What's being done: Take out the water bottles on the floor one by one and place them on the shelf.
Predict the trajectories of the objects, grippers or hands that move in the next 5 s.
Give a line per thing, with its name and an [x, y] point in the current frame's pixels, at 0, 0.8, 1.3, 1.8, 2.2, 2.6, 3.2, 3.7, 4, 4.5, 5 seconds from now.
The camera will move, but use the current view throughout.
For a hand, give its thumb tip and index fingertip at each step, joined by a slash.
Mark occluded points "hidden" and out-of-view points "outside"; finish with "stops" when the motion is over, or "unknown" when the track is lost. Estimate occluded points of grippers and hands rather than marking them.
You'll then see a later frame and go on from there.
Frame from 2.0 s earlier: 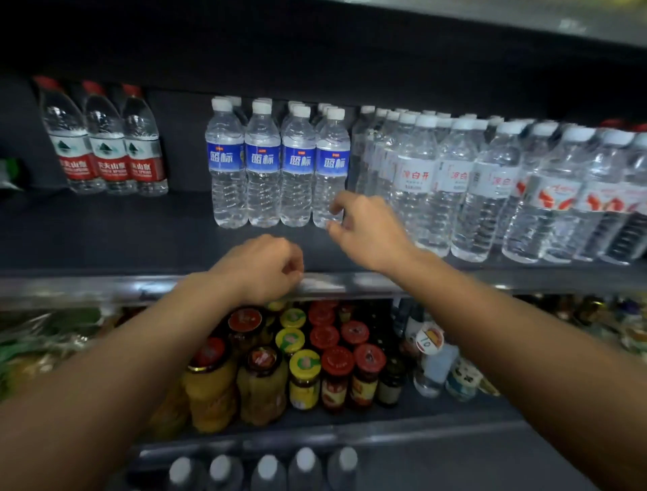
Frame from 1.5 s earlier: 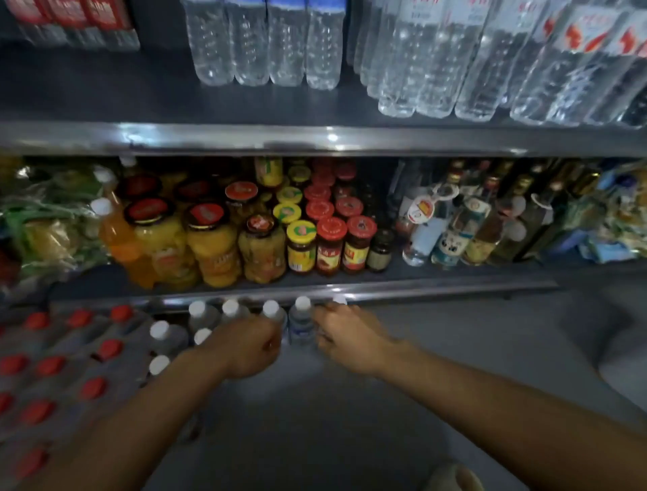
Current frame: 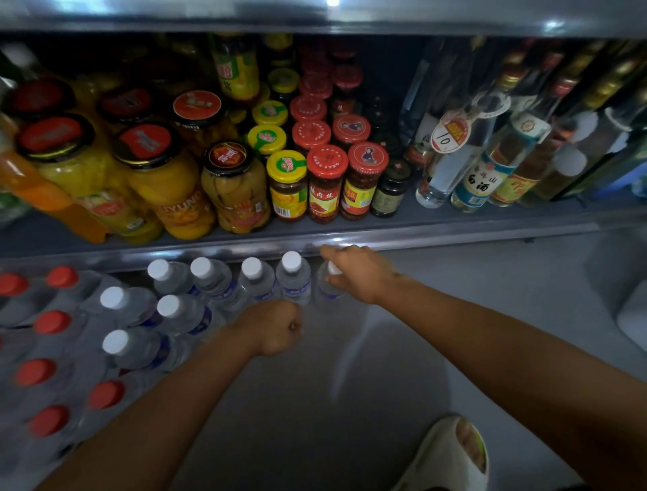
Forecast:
blue-label water bottle: [329, 283] [390, 93] hidden outside outside hidden hidden hidden hidden hidden hidden
left hand: [302, 327]/[299, 328] [264, 121]/[260, 127] outside outside outside outside [232, 232]/[220, 229] [283, 387]/[280, 382] [278, 382]/[277, 375] [270, 357]/[269, 354] [259, 334]/[253, 337]
right hand: [326, 273]/[322, 250] outside unknown

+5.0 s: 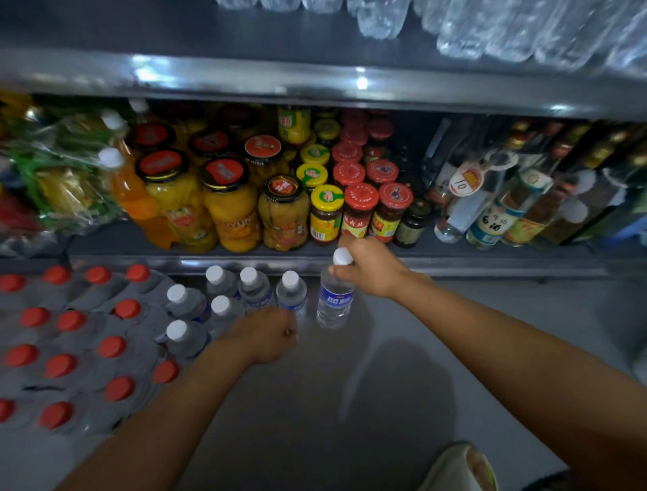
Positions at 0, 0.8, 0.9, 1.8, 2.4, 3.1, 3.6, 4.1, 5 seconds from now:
blue-label water bottle: [337, 290] outside outside outside outside stops
blue-label water bottle: [291, 295] [291, 295] [291, 295] [291, 295] [291, 295] [291, 295] [291, 295] [290, 299] [312, 312]
left hand: [296, 335]/[290, 337] [285, 90]/[281, 96] [285, 43]/[282, 49] [286, 8]/[286, 15] outside/[281, 1] [249, 259]/[244, 268] [262, 375]/[261, 371] [268, 359]/[268, 359] [268, 334]/[265, 332]
right hand: [329, 268]/[346, 261] outside outside outside outside [280, 227]/[279, 204] [305, 329]/[302, 309] [282, 291]/[289, 268] [299, 297]/[316, 284]

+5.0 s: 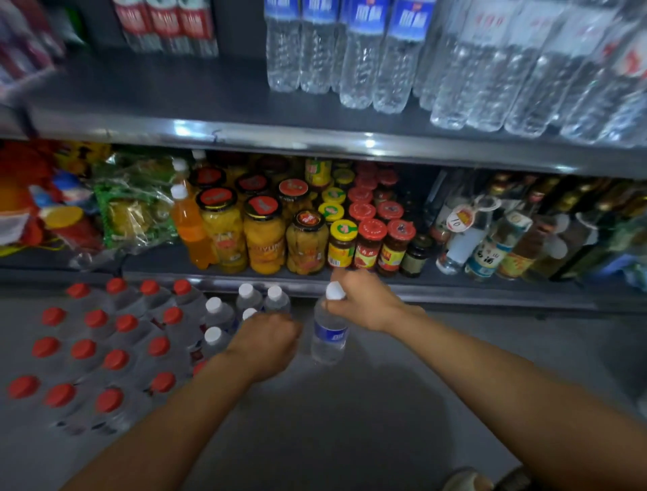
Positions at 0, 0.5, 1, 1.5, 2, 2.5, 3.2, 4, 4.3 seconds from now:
blue-label water bottle: [330, 325] [345, 170] [331, 18] [327, 31] [326, 35] [321, 43] stops
blue-label water bottle: [250, 316] [250, 316] [250, 316] [250, 316] [250, 316] [250, 316] [250, 316] [247, 329] [251, 334]
left hand: [296, 333]/[293, 333] [307, 162]/[305, 161] [297, 29]/[297, 34] [290, 66]/[290, 70] [287, 69]/[287, 72] [279, 139]/[280, 140] [243, 361]/[241, 357] stops
right hand: [323, 301]/[337, 292] [336, 101]/[367, 104] outside outside outside [300, 91]/[309, 72] [281, 338]/[282, 312] [256, 333]/[245, 308] [256, 330]/[250, 317]

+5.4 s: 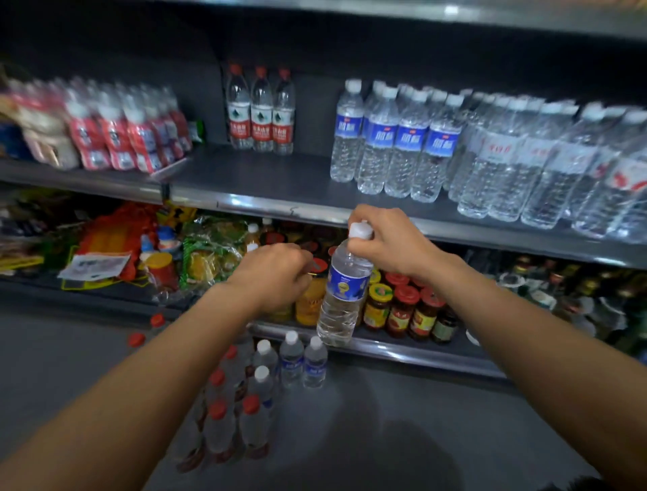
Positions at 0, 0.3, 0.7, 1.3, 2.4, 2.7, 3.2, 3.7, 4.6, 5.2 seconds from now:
blue-label water bottle: [346, 286] [352, 228] [354, 167] [346, 146] [350, 143] [345, 138] stops
blue-label water bottle: [314, 362] [314, 362] [314, 362] [314, 362] [314, 362] [314, 362] [314, 362] [314, 362] [326, 360] [353, 285]
left hand: [312, 271]/[312, 265] [324, 218]/[320, 215] [323, 164]/[321, 163] [323, 158]/[322, 159] [322, 166]/[320, 166] [316, 205]/[314, 205] [303, 333]/[301, 331] [312, 397]/[305, 396] [312, 397]/[306, 399] [331, 307]/[326, 306]
right hand: [349, 243]/[353, 233] [354, 182]/[360, 176] [360, 104]/[357, 98] [346, 101]/[345, 94] [352, 103]/[347, 87] [333, 179]/[328, 167] [323, 323]/[321, 310] [330, 373]/[328, 350] [326, 344]/[331, 336] [355, 255]/[363, 250]

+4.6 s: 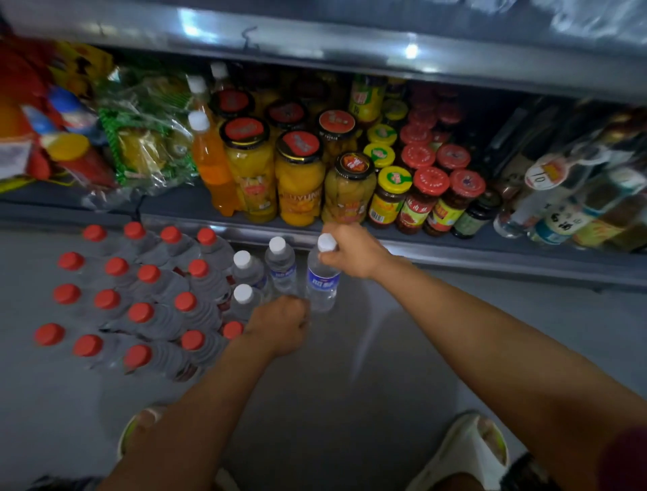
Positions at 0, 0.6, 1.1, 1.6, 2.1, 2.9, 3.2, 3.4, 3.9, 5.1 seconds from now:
blue-label water bottle: [323, 274] [367, 186] outside outside outside outside stops
blue-label water bottle: [281, 265] [281, 265] [281, 265] [281, 265] [281, 265] [281, 265] [281, 265] [281, 265] [282, 267] [391, 176]
left hand: [308, 318]/[301, 322] [329, 223]/[320, 218] outside outside outside [238, 237]/[231, 235] [263, 307]/[258, 301] [292, 322]/[282, 319] [303, 332]/[297, 331] [357, 191]/[351, 192]
right hand: [323, 256]/[329, 245] [375, 122]/[391, 110] outside outside outside [265, 191]/[264, 165] [272, 253]/[269, 233] [288, 266]/[284, 244] [279, 258]/[275, 238] [414, 96]/[431, 86]

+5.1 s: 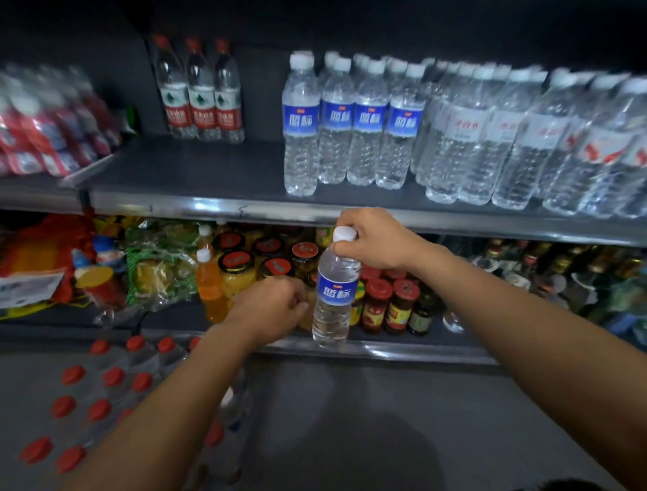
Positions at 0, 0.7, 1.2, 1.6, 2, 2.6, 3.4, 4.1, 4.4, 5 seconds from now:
blue-label water bottle: [336, 289] [356, 133] [345, 139] [343, 140] stops
blue-label water bottle: [233, 410] [233, 410] [233, 410] [233, 410] [233, 410] [233, 410] [224, 410] [285, 378] [327, 324] [425, 165]
left hand: [308, 301]/[305, 301] [326, 149]/[324, 151] [317, 160]/[314, 161] [315, 161]/[313, 161] [310, 171]/[307, 170] [253, 332]/[247, 331] [199, 400]/[199, 394] [256, 359]/[253, 358] [296, 309]/[295, 306] [375, 160]/[372, 161]
right hand: [333, 246]/[341, 241] [360, 59]/[363, 55] [345, 73]/[347, 72] [338, 70]/[346, 65] [344, 97]/[355, 72] [272, 294]/[273, 275] [225, 412]/[217, 393] [279, 356]/[290, 347] [335, 296]/[332, 287] [434, 86]/[434, 90]

